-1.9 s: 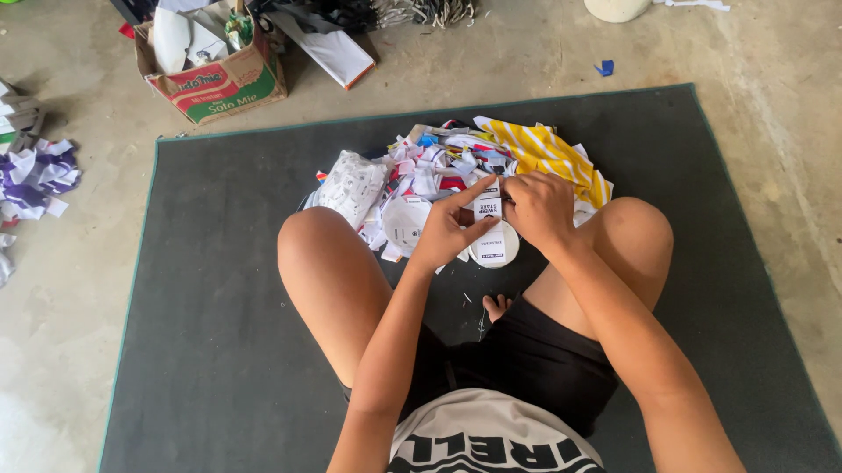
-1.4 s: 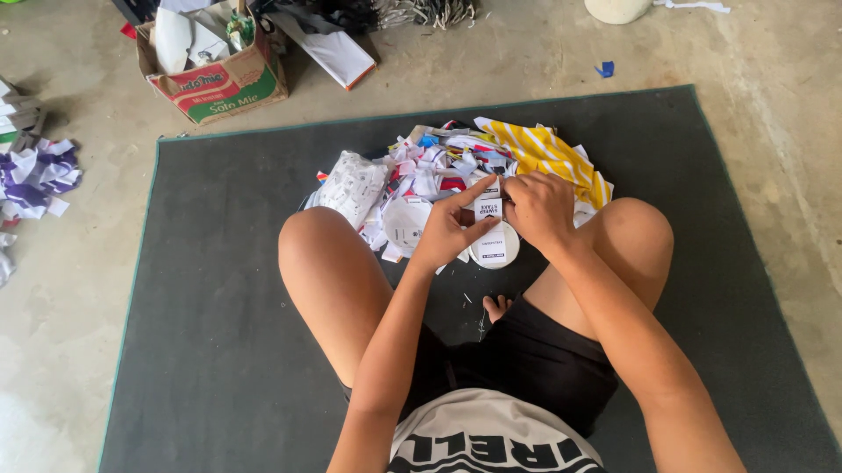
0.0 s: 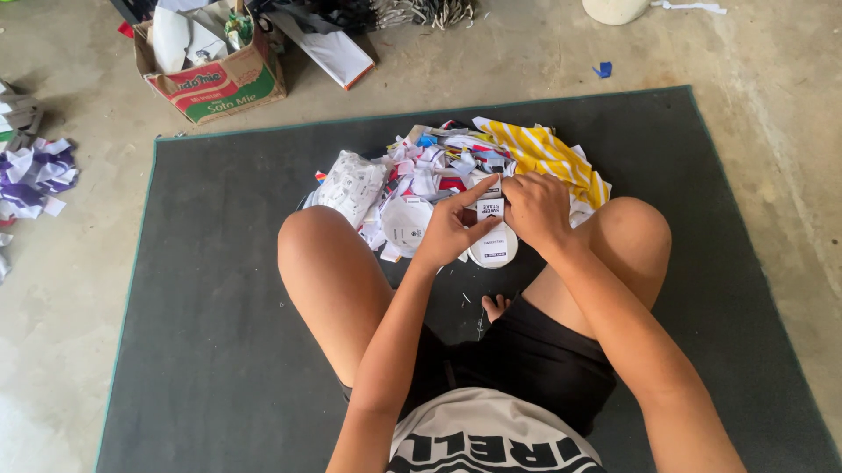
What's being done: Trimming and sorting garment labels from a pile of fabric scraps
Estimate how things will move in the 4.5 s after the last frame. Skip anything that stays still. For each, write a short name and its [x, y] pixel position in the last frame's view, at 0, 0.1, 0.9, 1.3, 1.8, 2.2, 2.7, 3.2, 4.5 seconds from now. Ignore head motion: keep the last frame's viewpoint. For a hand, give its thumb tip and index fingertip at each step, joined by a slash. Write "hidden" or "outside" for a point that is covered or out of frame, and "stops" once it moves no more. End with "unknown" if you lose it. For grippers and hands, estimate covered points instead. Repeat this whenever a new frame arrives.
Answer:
white printed garment label: [491, 230] [490, 230] [483, 220] [483, 228] [412, 213] hidden hidden hidden hidden
white printed garment label: hidden hidden hidden [504, 177] [504, 178] [496, 183] [475, 202] [475, 208] [489, 223]
small black thread snips: [504, 193] [504, 193] [537, 165] [553, 160] [547, 161] [537, 165] [519, 196] [531, 188] [506, 196]
left hand: [496, 221]/[493, 176] [496, 220]/[494, 176] [484, 213]/[479, 167] [491, 222]/[491, 181] [419, 217]/[413, 203] [444, 195]/[434, 182] [477, 201]/[469, 167] [476, 202]/[469, 169] [488, 220]/[490, 184]
right hand: [512, 194]/[512, 199] [513, 194]/[512, 199] [509, 168]/[510, 155] [521, 161]/[513, 152] [512, 165]/[511, 156] [504, 171]/[501, 161] [489, 216]/[476, 198] [508, 189]/[528, 204] [515, 199]/[520, 204]

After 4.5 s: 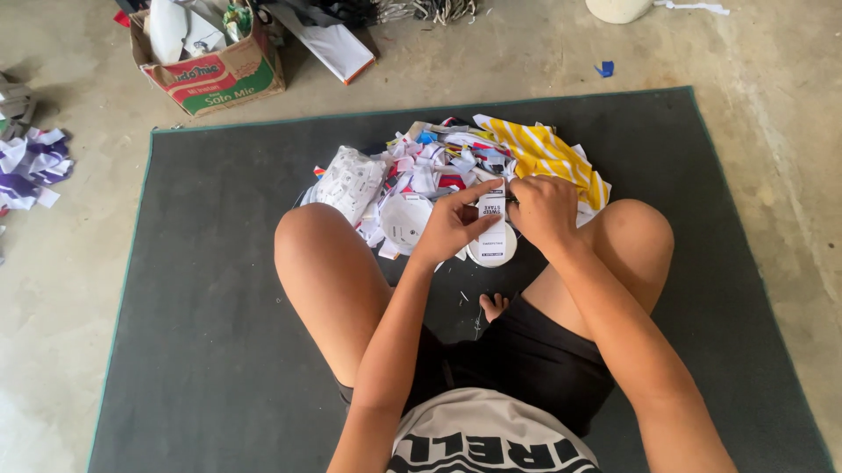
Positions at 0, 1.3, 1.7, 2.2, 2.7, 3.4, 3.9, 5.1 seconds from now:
white printed garment label: [492, 222] [490, 220] [491, 222] [491, 224] [491, 226] [493, 228] [492, 228] [477, 207]
left hand: [491, 219]/[493, 183] [490, 216]/[492, 181] [491, 217]/[494, 181] [491, 216]/[494, 181] [492, 218]/[494, 178] [492, 218]/[493, 178] [495, 219]/[495, 177] [476, 200]/[466, 159]
right hand: [518, 198]/[523, 203] [518, 199]/[523, 204] [521, 198]/[522, 202] [520, 197]/[520, 199] [520, 197]/[516, 196] [519, 193]/[514, 195] [515, 193]/[511, 195] [511, 239]/[517, 235]

